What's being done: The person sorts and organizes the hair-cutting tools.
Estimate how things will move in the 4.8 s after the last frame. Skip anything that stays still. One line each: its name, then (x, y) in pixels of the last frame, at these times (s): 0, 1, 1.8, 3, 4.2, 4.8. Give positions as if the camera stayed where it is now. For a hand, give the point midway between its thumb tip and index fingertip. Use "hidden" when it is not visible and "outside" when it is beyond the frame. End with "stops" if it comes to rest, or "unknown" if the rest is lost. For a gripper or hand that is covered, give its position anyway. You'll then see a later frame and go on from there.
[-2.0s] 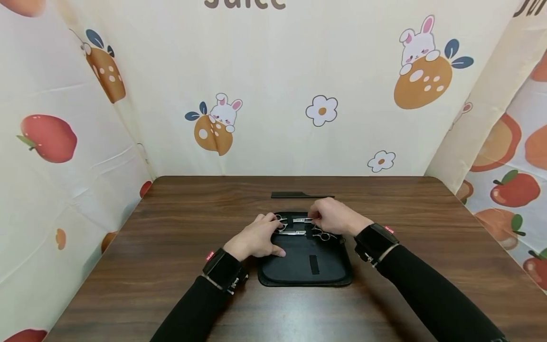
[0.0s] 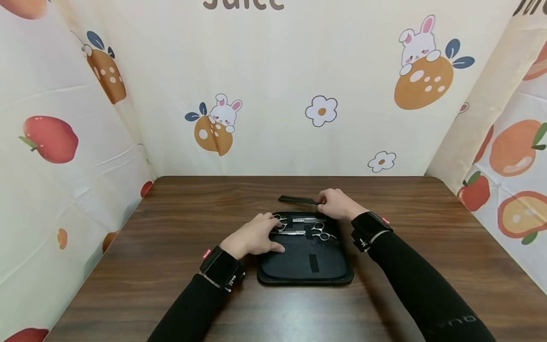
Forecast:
black tail comb: (306, 200) (291, 223) (284, 241) (270, 252) (271, 255) (276, 256)
left hand: (284, 238) (290, 225) (275, 242) (261, 254) (268, 258) (270, 262)
right hand: (318, 205) (302, 232) (316, 238) stops

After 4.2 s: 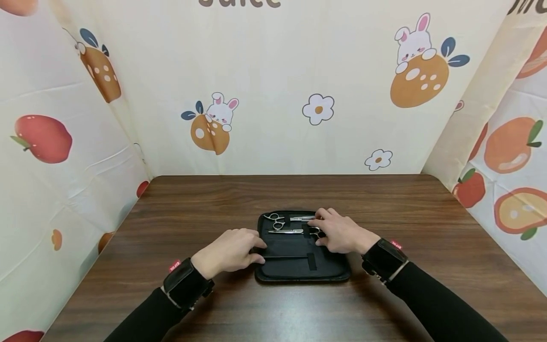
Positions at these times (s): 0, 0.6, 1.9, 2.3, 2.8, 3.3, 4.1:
black tail comb: (268, 255) (273, 256) (285, 255) (285, 255) (287, 255) (294, 254) (295, 255)
left hand: (266, 257) (268, 261) (276, 262) (266, 261) (267, 260) (274, 260) (269, 259)

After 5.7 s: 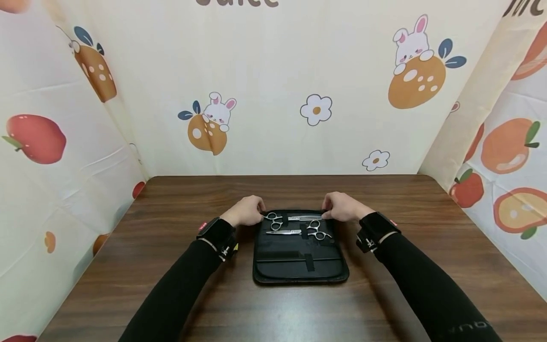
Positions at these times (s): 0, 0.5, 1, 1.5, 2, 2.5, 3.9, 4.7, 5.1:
black zippered tool case: (300, 247) (297, 239) (293, 220) (292, 233) stops
left hand: (262, 215) (261, 207) (259, 195) (260, 221) (263, 240) (281, 238) (282, 232) stops
right hand: (324, 214) (322, 206) (323, 195) (324, 220) (322, 238) (322, 243) (337, 224) (346, 239) (340, 236)

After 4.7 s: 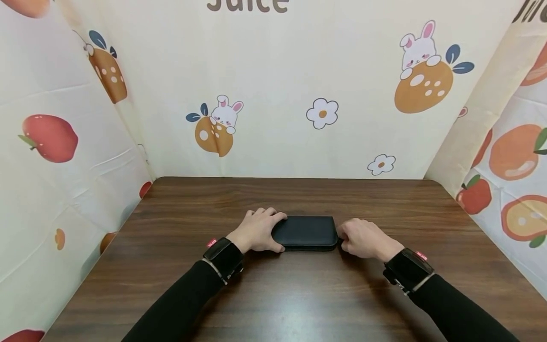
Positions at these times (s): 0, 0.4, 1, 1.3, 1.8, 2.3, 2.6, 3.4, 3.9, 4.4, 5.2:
left hand: (286, 235) (287, 234) (287, 235) (287, 235) (287, 234) (287, 234) (287, 234) (287, 234) (287, 234) (286, 234) (290, 255)
right hand: (351, 242) (345, 240) (347, 247) (345, 252) (341, 255) (336, 255) (334, 256) (317, 257) (308, 255) (297, 256) (301, 259)

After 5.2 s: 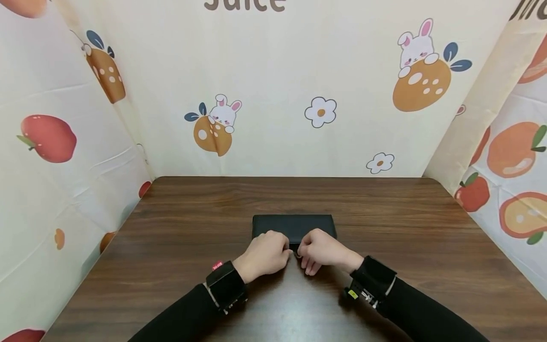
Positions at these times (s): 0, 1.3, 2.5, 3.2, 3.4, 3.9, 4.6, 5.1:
left hand: (289, 254) (295, 258) (286, 254) (277, 254) (276, 254) (269, 254) (260, 254) (256, 253)
right hand: (300, 258) (304, 244) (311, 231) stops

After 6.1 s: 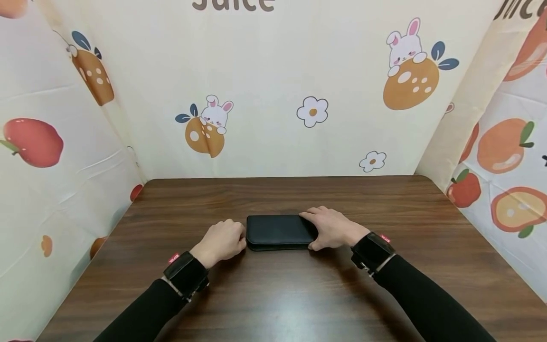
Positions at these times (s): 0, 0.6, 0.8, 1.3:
left hand: (238, 244) (241, 232) (240, 228) unknown

